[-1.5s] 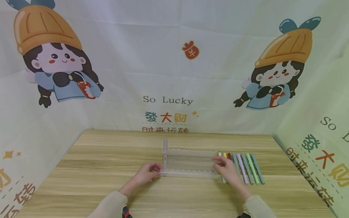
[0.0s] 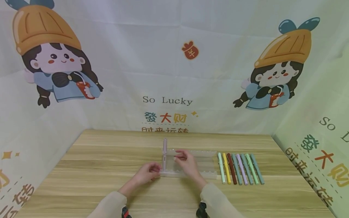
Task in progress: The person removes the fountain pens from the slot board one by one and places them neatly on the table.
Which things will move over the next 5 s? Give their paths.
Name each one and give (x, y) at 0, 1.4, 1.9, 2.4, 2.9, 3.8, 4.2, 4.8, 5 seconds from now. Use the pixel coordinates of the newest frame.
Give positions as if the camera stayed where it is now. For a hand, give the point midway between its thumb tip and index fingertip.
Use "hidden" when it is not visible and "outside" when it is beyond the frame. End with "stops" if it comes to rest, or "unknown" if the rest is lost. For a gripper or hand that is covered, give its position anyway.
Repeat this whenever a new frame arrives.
pale mauve fountain pen: (165, 155) (165, 155) (165, 155) (167, 151) (178, 153) (204, 156) (218, 159) (238, 161) (246, 164)
right hand: (171, 151) (163, 148) (163, 148) (165, 144) (174, 145) (199, 148) (211, 150) (230, 152) (236, 154)

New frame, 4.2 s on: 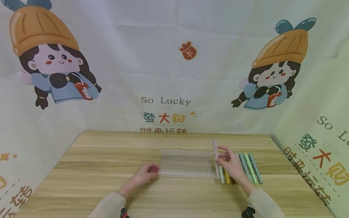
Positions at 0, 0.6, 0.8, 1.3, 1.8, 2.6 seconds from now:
pale mauve fountain pen: (216, 159) (237, 161) (244, 164) (258, 167) (264, 169) (263, 170)
right hand: (210, 150) (229, 152) (235, 153) (248, 157) (254, 160) (252, 160)

